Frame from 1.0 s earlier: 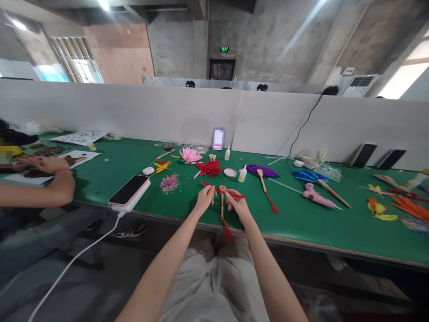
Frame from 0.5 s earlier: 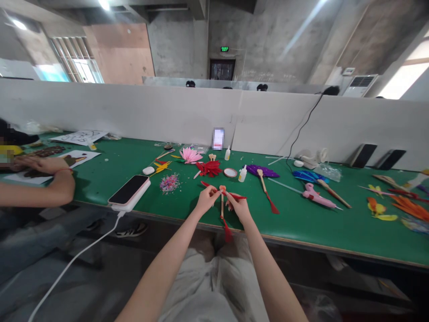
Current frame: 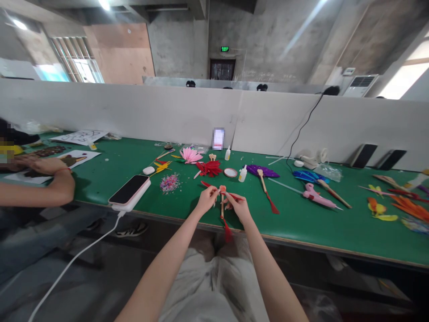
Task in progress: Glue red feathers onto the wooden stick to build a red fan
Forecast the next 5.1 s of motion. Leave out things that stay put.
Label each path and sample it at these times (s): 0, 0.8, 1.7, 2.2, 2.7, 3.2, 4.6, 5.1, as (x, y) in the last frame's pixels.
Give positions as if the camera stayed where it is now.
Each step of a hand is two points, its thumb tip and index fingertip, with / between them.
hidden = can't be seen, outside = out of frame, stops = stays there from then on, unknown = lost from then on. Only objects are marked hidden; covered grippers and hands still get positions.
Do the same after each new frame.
right hand: (227, 195)/(223, 194) (227, 194)/(223, 194) (228, 195)/(223, 194) (228, 194)/(224, 193) (228, 194)/(224, 194) (227, 194)/(224, 197) (229, 193)/(228, 200) (229, 193)/(228, 202)

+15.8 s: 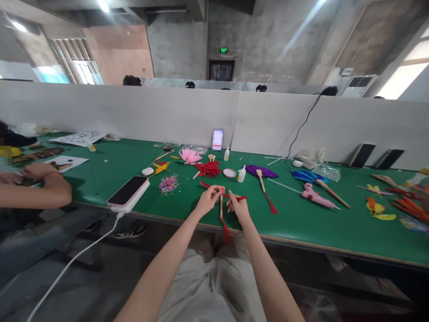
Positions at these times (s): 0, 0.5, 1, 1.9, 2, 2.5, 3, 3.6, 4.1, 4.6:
red feather: (237, 198) (237, 198) (237, 198) (238, 200) (238, 200) (237, 200) (237, 200) (236, 201) (238, 200) (237, 180)
left hand: (220, 193)/(221, 190) (218, 192)/(221, 191) (218, 192)/(220, 189) (207, 186)/(207, 183) (207, 185)/(206, 184) (214, 189)/(216, 186) (216, 193)/(219, 189) (213, 196)/(217, 191) (198, 187)/(200, 184) (165, 177)/(165, 174)
right hand: (229, 191)/(229, 204) (229, 192)/(229, 204) (229, 191)/(229, 204) (230, 192)/(229, 203) (231, 192)/(229, 203) (227, 194)/(227, 205) (229, 193)/(229, 203) (227, 194)/(229, 206) (231, 192)/(229, 203) (224, 182)/(230, 188)

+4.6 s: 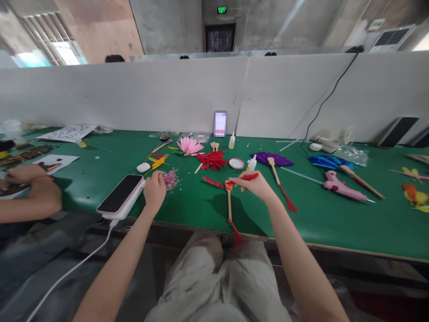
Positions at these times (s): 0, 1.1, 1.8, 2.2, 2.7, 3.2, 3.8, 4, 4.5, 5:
red feather: (248, 177) (241, 161) (231, 161) stops
left hand: (161, 176)/(161, 172) (223, 164)/(224, 171) (219, 169)/(221, 176) (218, 170)/(220, 177) (219, 171)/(221, 177) (218, 172)/(220, 178) (219, 174)/(222, 177) (219, 174)/(222, 178) stops
right hand: (232, 180)/(239, 186) (230, 158)/(236, 169) (221, 168)/(220, 168) (222, 166)/(222, 169) (226, 164)/(226, 166) (221, 167)/(221, 166) (231, 158)/(231, 163) (235, 157)/(235, 161) (224, 172)/(224, 171) (223, 168)/(222, 170)

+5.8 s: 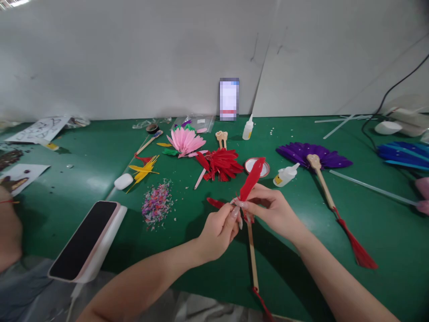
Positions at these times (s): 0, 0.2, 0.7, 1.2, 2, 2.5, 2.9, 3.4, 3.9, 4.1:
red feather: (251, 180) (254, 180) (255, 181) (246, 176) (242, 175) (255, 181) (257, 188) (256, 178) (234, 196) (233, 203)
left hand: (236, 211)/(238, 225) (237, 211)/(238, 226) (234, 209)/(237, 225) (232, 205)/(234, 219) (228, 202)/(231, 218) (236, 209)/(237, 222) (236, 210)/(233, 228) (237, 207)/(240, 224) (232, 194)/(229, 196) (237, 198)/(230, 202)
right hand: (241, 205)/(239, 207) (244, 205)/(241, 207) (250, 194)/(248, 199) (244, 201)/(240, 200) (250, 191)/(245, 190) (238, 205)/(239, 204) (268, 175)/(269, 188) (241, 204)/(238, 205) (241, 224)/(252, 226) (244, 235)/(260, 235)

